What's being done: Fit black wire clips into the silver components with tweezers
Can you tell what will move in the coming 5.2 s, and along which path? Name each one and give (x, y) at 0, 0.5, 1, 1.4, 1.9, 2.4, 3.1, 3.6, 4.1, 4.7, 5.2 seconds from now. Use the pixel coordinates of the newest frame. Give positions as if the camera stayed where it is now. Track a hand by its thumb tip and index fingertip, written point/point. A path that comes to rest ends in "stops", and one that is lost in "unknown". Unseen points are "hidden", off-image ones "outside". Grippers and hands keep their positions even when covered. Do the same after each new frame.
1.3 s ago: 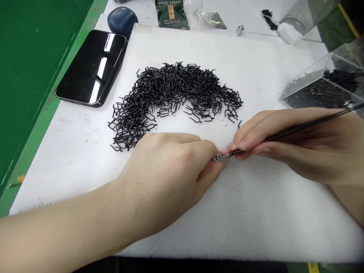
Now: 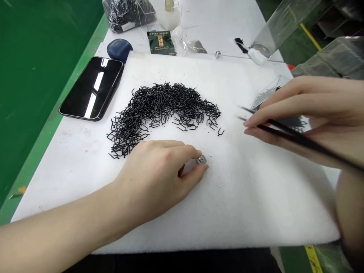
black tweezers: (301, 140) (263, 153) stops
small silver component: (201, 160) (200, 158) (206, 160) (213, 157) (215, 148) (216, 144) (219, 145) (218, 146) (219, 145) (222, 146) (222, 145)
black wire clip: (220, 133) (219, 133) (273, 105) (247, 138) (243, 140) (235, 138) (238, 145) (238, 146) (235, 149) stops
left hand: (193, 161)/(192, 168) (192, 158)/(194, 158) (200, 161)/(207, 160) (222, 176)/(225, 156) (235, 175)/(221, 143) (240, 173)/(224, 140) (243, 158)/(227, 139) (245, 162)/(225, 140) (249, 171)/(223, 143) (257, 158)/(223, 141) (261, 161)/(223, 142)
right hand: (242, 132)/(239, 130) (223, 136)/(215, 141) (263, 103)/(273, 109) (240, 139)/(244, 146) (235, 142)/(258, 120) (242, 139)/(234, 162) (231, 148)/(266, 137) (230, 152)/(248, 153) (229, 151)/(240, 160) (234, 148)/(255, 156) (229, 150)/(250, 153)

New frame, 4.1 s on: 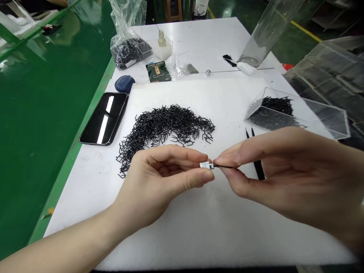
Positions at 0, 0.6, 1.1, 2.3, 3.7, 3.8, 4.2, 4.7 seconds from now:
small silver component: (206, 165) (207, 165) (207, 165) (206, 183) (209, 184) stops
black wire clip: (223, 166) (224, 167) (224, 166) (237, 145) (228, 148) (228, 147) (228, 142) (237, 124)
left hand: (234, 188)/(210, 162) (236, 176)/(210, 160) (237, 179)/(209, 162) (207, 184)/(212, 187) (195, 172)/(255, 160) (193, 173)/(256, 160) (201, 180)/(247, 147) (200, 188)/(219, 180)
right hand: (222, 166)/(226, 177) (225, 164)/(235, 174) (222, 165)/(233, 170) (224, 151)/(251, 141) (220, 158)/(247, 152) (219, 157)/(247, 151) (222, 146)/(246, 143) (233, 121)/(247, 118)

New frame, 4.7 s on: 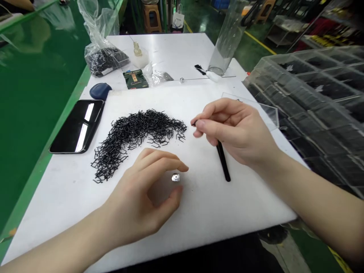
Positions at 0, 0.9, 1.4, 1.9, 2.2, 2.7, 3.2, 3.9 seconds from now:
black tweezers: (221, 154) (221, 154) (256, 131) (207, 137) (207, 134) (203, 138) (204, 135) (203, 133)
left hand: (175, 183)/(188, 173) (173, 172)/(179, 173) (173, 173)/(177, 172) (174, 175)/(179, 178) (173, 176)/(177, 183) (179, 175)/(181, 185) (178, 177)/(179, 189) (177, 177)/(175, 192)
right hand: (190, 122)/(202, 119) (224, 119)/(227, 121) (212, 114)/(204, 113) (170, 148)/(162, 147) (174, 150)/(172, 147) (177, 153)/(172, 149) (178, 149)/(175, 149) (178, 147)/(175, 147)

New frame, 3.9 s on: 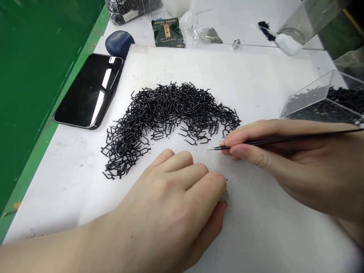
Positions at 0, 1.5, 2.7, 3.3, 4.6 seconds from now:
black tweezers: (289, 139) (287, 151) (281, 153) (332, 164) (303, 168)
small silver component: (224, 196) hidden hidden (218, 187) (217, 187)
left hand: (218, 194)/(207, 210) (219, 191)/(211, 205) (218, 194)/(210, 211) (210, 185)/(205, 198) (209, 184)/(208, 195)
right hand: (223, 148)/(227, 150) (217, 151)/(213, 151) (216, 154)/(209, 151) (247, 166)/(260, 178) (240, 190)/(247, 195)

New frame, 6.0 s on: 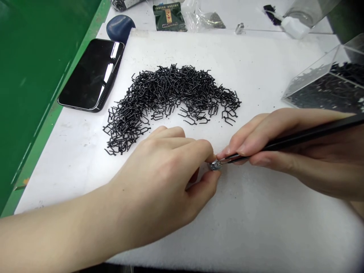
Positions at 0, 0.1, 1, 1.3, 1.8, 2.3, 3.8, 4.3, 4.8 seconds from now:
black tweezers: (296, 139) (296, 138) (310, 101) (309, 94) (324, 89) (324, 89) (314, 127) (309, 129) (308, 129)
black wire clip: hidden hidden hidden hidden (228, 112) (227, 113) (218, 154) stops
left hand: (216, 168)/(215, 167) (219, 167)/(218, 165) (209, 164)/(202, 173) (211, 168)/(222, 154) (207, 163)/(208, 168) (208, 164)/(218, 169) (203, 160)/(208, 165) (202, 160)/(198, 179) (204, 161)/(198, 178)
right hand: (234, 163)/(240, 164) (232, 161)/(239, 159) (227, 109)/(230, 112) (227, 108)/(226, 108) (229, 110)/(230, 111) (229, 111)/(229, 111) (230, 153)/(238, 159) (233, 155)/(240, 160) (234, 158)/(240, 163)

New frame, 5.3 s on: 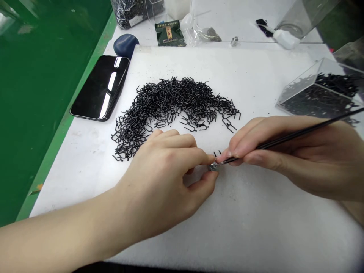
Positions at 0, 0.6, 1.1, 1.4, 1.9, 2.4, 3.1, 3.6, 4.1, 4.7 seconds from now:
black tweezers: (293, 135) (295, 135) (297, 132) (305, 122) (349, 102) (306, 127) (231, 130) (230, 132) (271, 135) (311, 138)
left hand: (205, 165)/(205, 177) (206, 165)/(206, 175) (205, 165)/(207, 174) (206, 168)/(210, 169) (156, 113)/(166, 110) (129, 99)/(148, 97) (129, 91)/(157, 100) (129, 92)/(163, 105) (213, 163)/(212, 150) (212, 165)/(208, 173)
right hand: (230, 158)/(234, 161) (230, 159)/(236, 164) (232, 160)/(238, 163) (243, 144)/(246, 147) (266, 115)/(270, 122) (227, 158)/(223, 152) (178, 161)/(169, 169) (176, 158)/(169, 169) unknown

